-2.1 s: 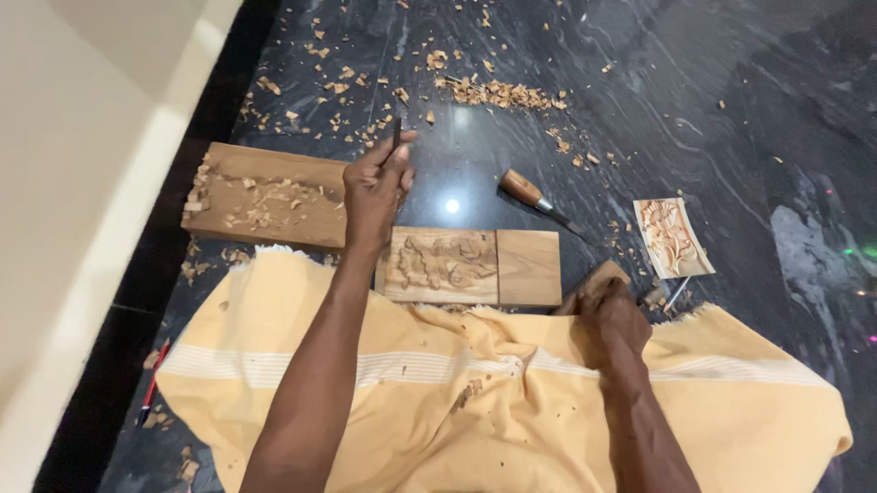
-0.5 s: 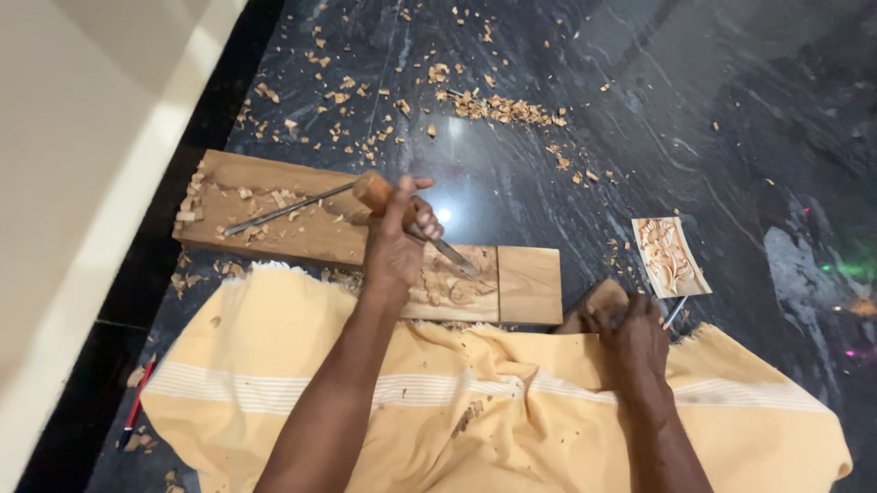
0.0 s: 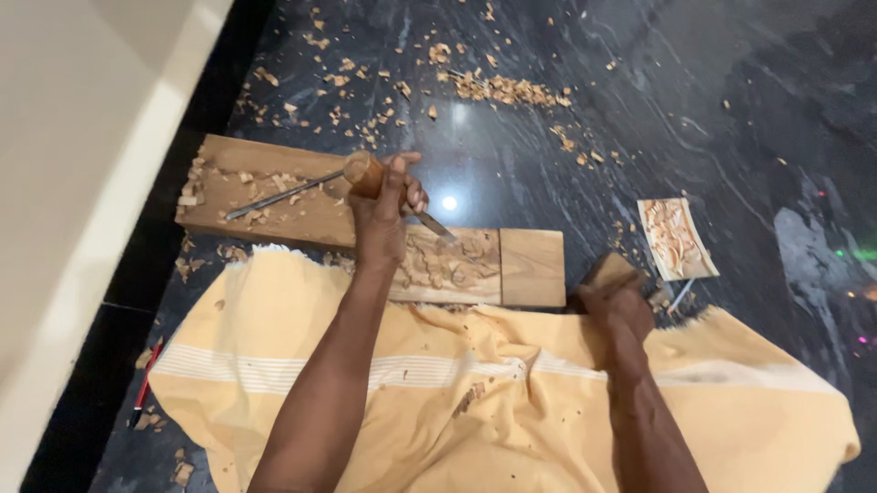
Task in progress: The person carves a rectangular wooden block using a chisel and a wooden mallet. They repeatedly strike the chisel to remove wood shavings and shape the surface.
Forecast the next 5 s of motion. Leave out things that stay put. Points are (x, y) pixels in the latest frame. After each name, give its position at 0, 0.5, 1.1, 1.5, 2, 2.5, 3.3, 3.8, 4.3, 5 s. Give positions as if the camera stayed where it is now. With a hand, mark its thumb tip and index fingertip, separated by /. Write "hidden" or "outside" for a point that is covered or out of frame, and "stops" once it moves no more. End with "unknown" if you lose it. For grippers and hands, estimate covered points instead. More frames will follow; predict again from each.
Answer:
thin all-metal chisel: (288, 193) (288, 193) (283, 208) (268, 197) (420, 221) (422, 219) (448, 210) (441, 210) (442, 217) (454, 219)
flat chisel with wooden handle: (403, 204) (387, 213) (423, 180) stops
wooden club mallet: (606, 285) (612, 285) (593, 279) (584, 272) (583, 272) (584, 270) (589, 262) (589, 262) (588, 260) (736, 235)
left hand: (399, 159)/(413, 156) (407, 208)/(418, 169) (318, 193)/(312, 188) (297, 189)/(298, 181) (435, 216)/(440, 206) (439, 243)/(440, 242) (462, 234)/(451, 236) (464, 240)/(472, 243) (449, 237)/(451, 235) (448, 241)/(455, 241)
right hand: (575, 289)/(642, 276) (590, 295)/(633, 282) (570, 289)/(609, 278) (564, 285)/(603, 271) (562, 285)/(604, 269) (563, 283)/(604, 268) (471, 280)/(481, 246) (492, 265)/(491, 247) (554, 280)/(600, 260) (711, 246)/(721, 233)

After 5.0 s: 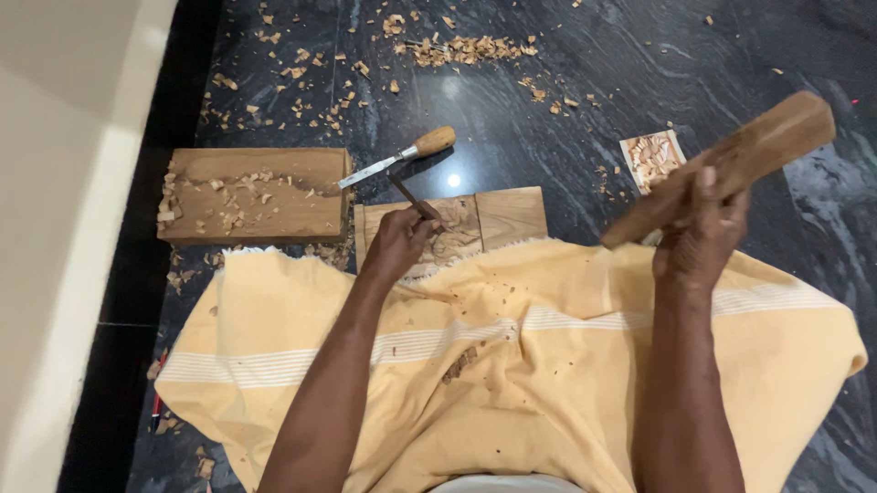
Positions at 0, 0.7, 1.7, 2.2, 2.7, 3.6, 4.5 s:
thin all-metal chisel: (417, 201) (421, 202) (445, 221) (403, 213) (413, 216) (384, 213) (402, 222)
wooden club mallet: (724, 167) (726, 150) (512, 185) (561, 191) (554, 192) (557, 190) (540, 204)
left hand: (430, 224)/(438, 223) (437, 224)/(440, 225) (435, 240)/(440, 228) (425, 226)/(431, 225) (428, 232)/(432, 233) (412, 224)/(418, 225) (420, 234)/(426, 237)
right hand: (701, 183)/(715, 167) (679, 181)/(692, 163) (522, 226)/(537, 182) (550, 238)/(587, 208) (542, 237)/(581, 202) (539, 241)/(577, 214) (536, 247)/(569, 217)

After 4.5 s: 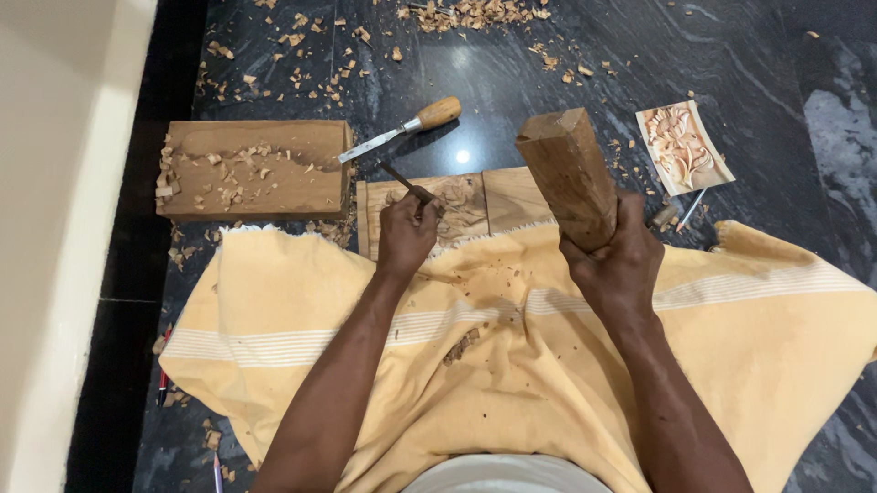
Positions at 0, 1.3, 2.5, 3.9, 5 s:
thin all-metal chisel: (411, 188) (402, 193) (441, 209) (369, 174) (349, 168)
wooden club mallet: (574, 186) (596, 194) (485, 186) (558, 221) (556, 223)
left hand: (431, 202)/(437, 205) (423, 203)/(426, 206) (443, 220)/(443, 213) (402, 187)/(407, 189) (388, 174)/(396, 175)
right hand: (562, 227)/(604, 197) (570, 248)/(613, 224) (534, 194)/(530, 160) (534, 247)/(547, 239) (532, 252)/(543, 234)

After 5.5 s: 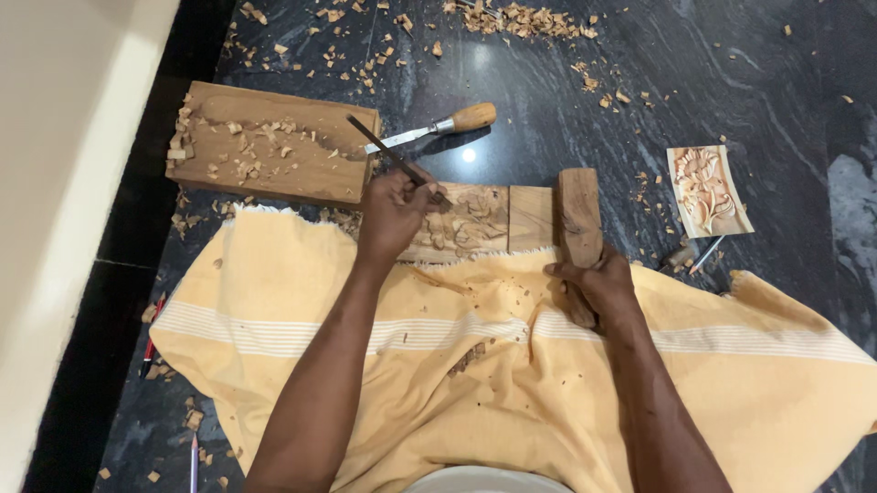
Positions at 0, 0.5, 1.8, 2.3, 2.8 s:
thin all-metal chisel: (399, 160) (419, 180) (456, 208) (351, 140) (533, 164)
wooden club mallet: (580, 242) (579, 242) (547, 204) (597, 225) (598, 239)
left hand: (431, 186)/(435, 182) (445, 201)/(451, 208) (461, 221)/(459, 216) (398, 146)/(403, 146) (536, 163)/(536, 167)
right hand: (553, 269)/(567, 250) (552, 268)/(564, 248) (562, 239)/(589, 196) (572, 242)/(576, 235) (570, 250)/(576, 244)

